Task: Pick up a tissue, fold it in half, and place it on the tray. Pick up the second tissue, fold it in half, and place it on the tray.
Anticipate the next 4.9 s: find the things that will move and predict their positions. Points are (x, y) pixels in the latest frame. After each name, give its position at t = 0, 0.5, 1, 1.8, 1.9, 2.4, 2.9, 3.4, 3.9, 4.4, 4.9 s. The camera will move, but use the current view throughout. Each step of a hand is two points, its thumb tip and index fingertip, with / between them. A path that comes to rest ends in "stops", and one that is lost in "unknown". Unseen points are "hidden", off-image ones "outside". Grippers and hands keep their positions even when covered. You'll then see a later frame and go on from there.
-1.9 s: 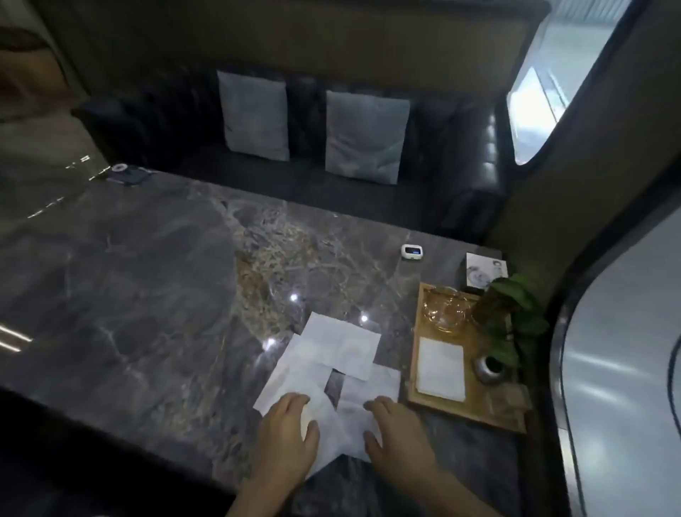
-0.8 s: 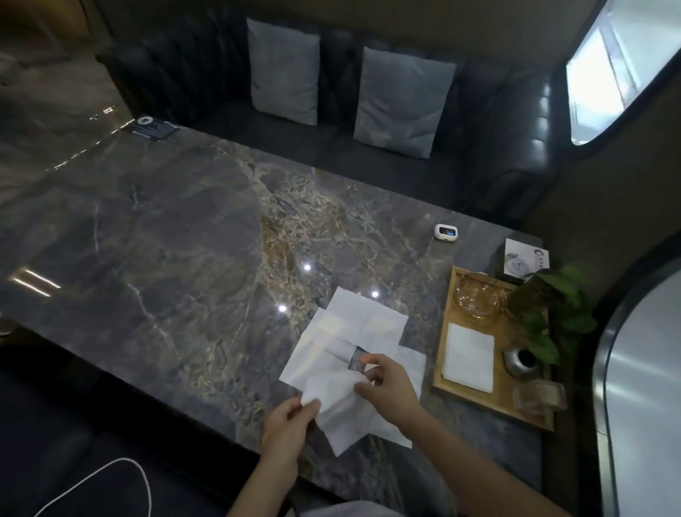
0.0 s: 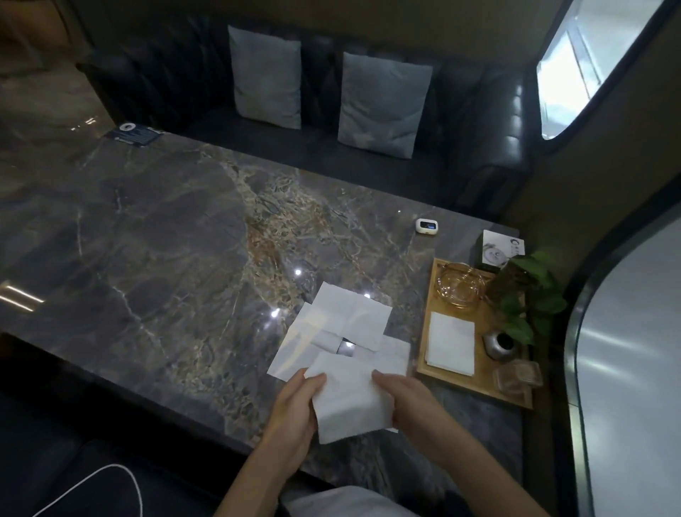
white paper tissue: (350, 398) (367, 406) (363, 405) (365, 420) (365, 421) (373, 415) (409, 380) (449, 355) (455, 340) stops
left hand: (326, 378)/(336, 369) (349, 390)/(353, 379) (337, 390)/(354, 380) (346, 380)/(358, 390) (353, 388)/(358, 391) (362, 383)/(366, 390) (384, 373)/(388, 372) (429, 325)/(430, 324) (447, 309)/(442, 309) (450, 311)/(439, 307) (405, 352)/(399, 349)
right hand: (368, 374)/(368, 381) (374, 381)/(370, 380) (386, 382)/(370, 381) (397, 408)/(388, 422) (390, 399)/(378, 409) (381, 386)/(382, 395) (447, 373)/(435, 373) (487, 369)/(475, 373) (481, 359)/(472, 363) (476, 361)/(468, 373) (439, 382)/(438, 384)

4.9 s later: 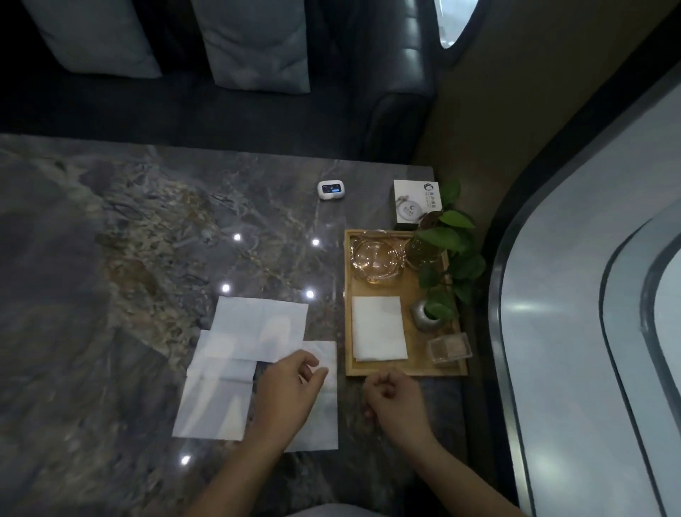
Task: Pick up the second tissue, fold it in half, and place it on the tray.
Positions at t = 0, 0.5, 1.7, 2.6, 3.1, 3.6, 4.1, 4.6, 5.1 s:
white paper tissue: (317, 400) (300, 403) (330, 449) (319, 441) (325, 445) (347, 425) (365, 383) (380, 337) (382, 326)
left hand: (326, 365)/(319, 362) (301, 441)/(294, 417) (272, 418)/(298, 400) (303, 439)/(303, 417) (313, 438)/(309, 412) (329, 414)/(333, 414) (341, 363)/(341, 360) (363, 308)/(359, 305) (368, 295)/(363, 297)
right hand: (369, 386)/(368, 390) (327, 441)/(325, 411) (350, 403)/(347, 417) (341, 421)/(342, 392) (335, 432)/(335, 435) (353, 422)/(349, 412) (388, 369)/(383, 375) (403, 360)/(400, 358) (408, 357)/(404, 345)

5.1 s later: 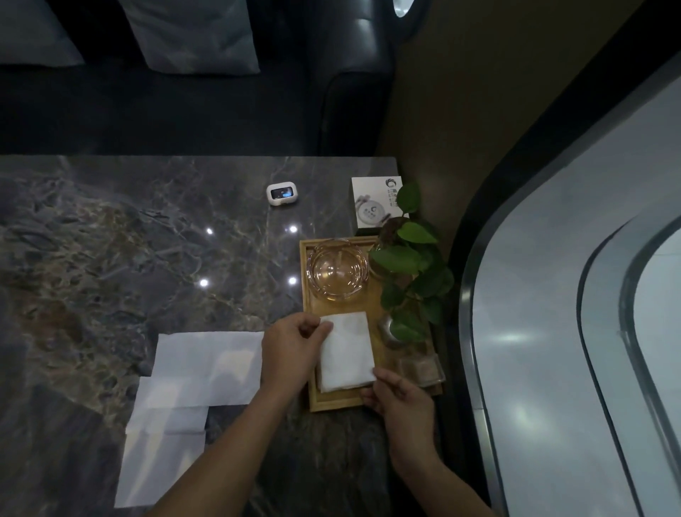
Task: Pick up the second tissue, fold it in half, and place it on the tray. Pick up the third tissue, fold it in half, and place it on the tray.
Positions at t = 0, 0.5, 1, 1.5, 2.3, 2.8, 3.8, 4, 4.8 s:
white paper tissue: (209, 368) (209, 368) (209, 368) (215, 367) (289, 444) (279, 464) (297, 486) (305, 486) (341, 374)
left hand: (328, 318)/(324, 320) (279, 360)/(282, 361) (206, 419)/(207, 413) (227, 428)/(218, 386) (266, 453)/(272, 455) (261, 461)/(242, 427) (292, 498)/(288, 499) (280, 475)/(281, 483) (308, 357)/(310, 352)
right hand: (377, 384)/(372, 371) (352, 405)/(346, 404) (258, 433)/(242, 420) (254, 435)/(242, 392) (284, 458)/(266, 437) (315, 476)/(316, 431) outside/(302, 499) (310, 488)/(314, 493) (373, 394)/(369, 409)

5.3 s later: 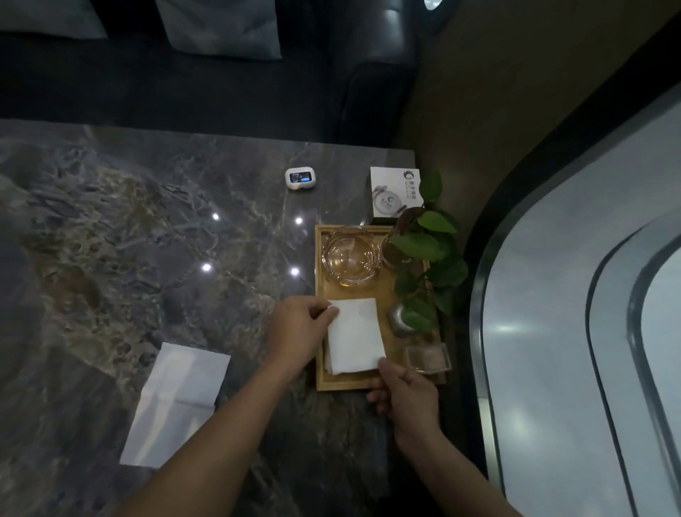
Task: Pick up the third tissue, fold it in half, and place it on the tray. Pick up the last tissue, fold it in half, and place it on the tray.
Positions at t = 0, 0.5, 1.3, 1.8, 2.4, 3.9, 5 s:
white paper tissue: (176, 403) (176, 403) (181, 395) (189, 394) (213, 418) (263, 450) (301, 400)
left hand: (336, 305)/(331, 301) (322, 336)/(319, 338) (198, 471)/(184, 419) (172, 497)/(163, 440) (181, 510)/(178, 514) (230, 485)/(188, 437) (282, 443)/(282, 449)
right hand: (381, 363)/(375, 371) (365, 380)/(366, 386) (224, 477)/(230, 402) (193, 491)/(188, 432) (215, 499)/(209, 475) (261, 469)/(268, 417) (317, 442)/(314, 442)

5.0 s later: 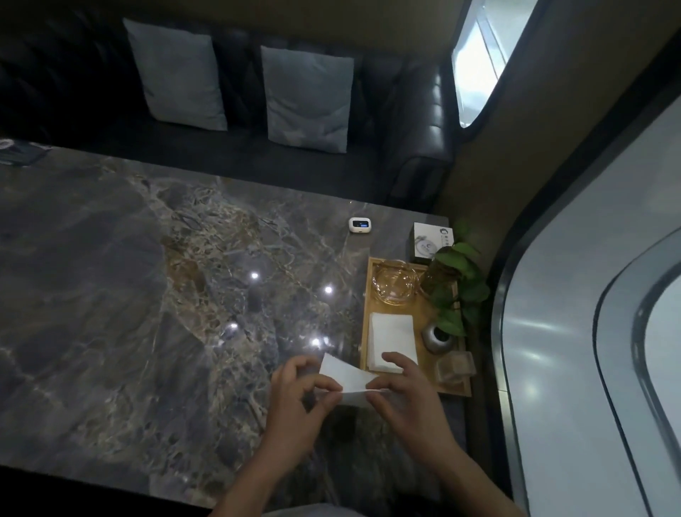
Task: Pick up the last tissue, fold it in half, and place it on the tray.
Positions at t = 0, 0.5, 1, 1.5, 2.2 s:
white paper tissue: (347, 382) (378, 374) (388, 358) (398, 339) (397, 334)
left hand: (337, 393)/(339, 393) (362, 376)/(361, 362) (359, 345)/(364, 341) (378, 314)/(374, 312) (378, 307)/(377, 309)
right hand: (366, 394)/(364, 391) (406, 366)/(400, 362) (420, 362)/(415, 362) (420, 358)/(414, 369) (422, 357)/(418, 376)

